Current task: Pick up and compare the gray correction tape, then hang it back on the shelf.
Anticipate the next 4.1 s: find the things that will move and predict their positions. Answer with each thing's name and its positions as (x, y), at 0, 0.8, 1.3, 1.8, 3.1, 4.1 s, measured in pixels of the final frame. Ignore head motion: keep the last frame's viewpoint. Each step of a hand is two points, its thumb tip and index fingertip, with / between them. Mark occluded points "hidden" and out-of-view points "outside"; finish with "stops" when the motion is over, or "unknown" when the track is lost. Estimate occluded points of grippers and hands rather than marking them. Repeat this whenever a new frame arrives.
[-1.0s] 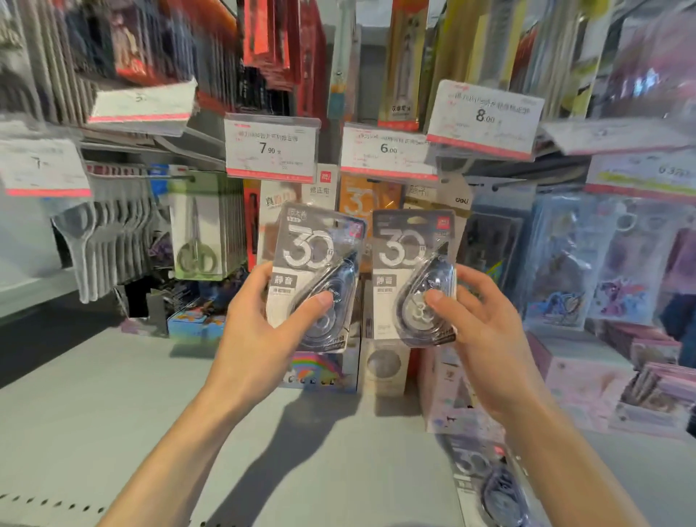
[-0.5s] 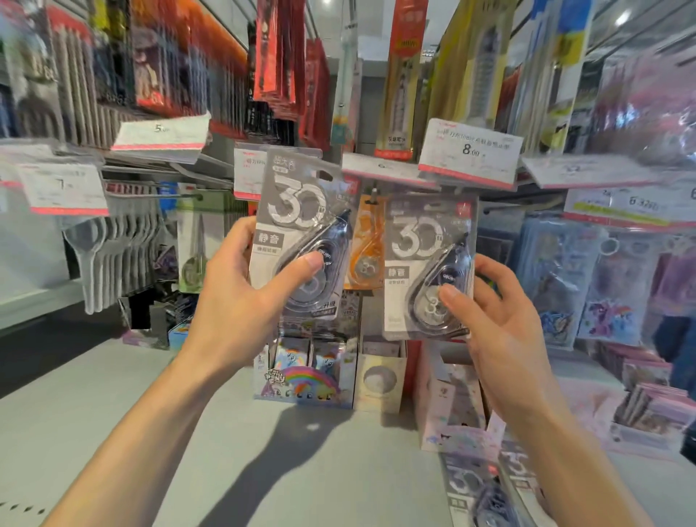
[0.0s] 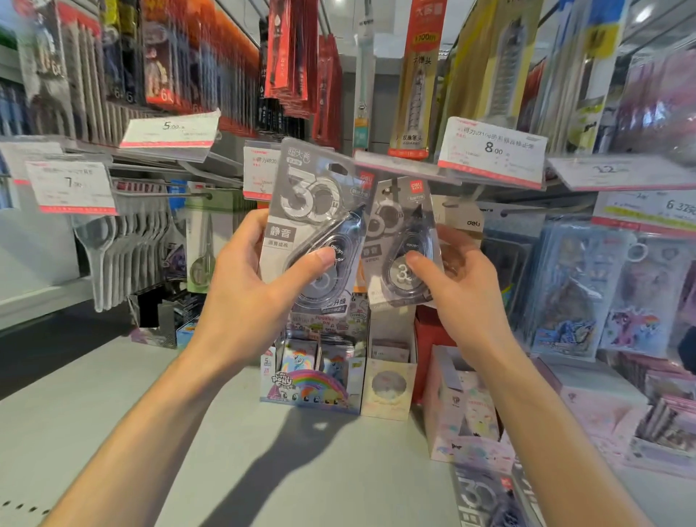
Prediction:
gray correction tape pack: (315, 228) (329, 250) (407, 281) (412, 255) (375, 244) (375, 244)
gray correction tape pack: (401, 240) (385, 251) (385, 251) hidden hidden hidden
gray correction tape pack: (487, 504) (487, 504) (487, 504) (487, 504) (487, 504) outside
left hand: (326, 248)/(307, 213) (339, 266)/(324, 237) (375, 265)/(368, 246) (350, 180)/(361, 177) (368, 254)/(371, 243) outside/(511, 510)
right hand: (407, 254)/(431, 227) (411, 271)/(411, 257) (420, 304)/(430, 290) (432, 267)/(442, 249) (452, 311)/(448, 303) (556, 517)/(549, 516)

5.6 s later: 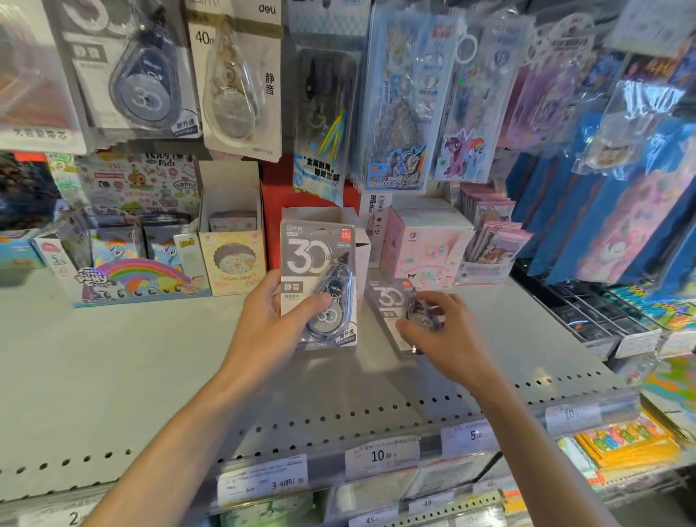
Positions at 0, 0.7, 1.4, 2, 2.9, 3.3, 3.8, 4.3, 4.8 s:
gray correction tape pack: (318, 285) (293, 266) (62, 142) outside outside outside (103, 66) (146, 47) (137, 60)
gray correction tape pack: (403, 314) (349, 267) (275, 165) (166, 40) (152, 53) (103, 41) hidden hidden hidden
left hand: (327, 297)/(316, 271) (337, 277)/(316, 248) (125, 173)/(99, 131) outside outside outside (27, 19)/outside outside outside
right hand: (400, 323)/(411, 296) (358, 283)/(367, 243) (277, 189)/(304, 160) (172, 81)/(209, 41) (145, 58)/(186, 45) (154, 54)/(164, 41) (187, 103)/(205, 86) (205, 71)/(203, 36) (167, 45)/(186, 32)

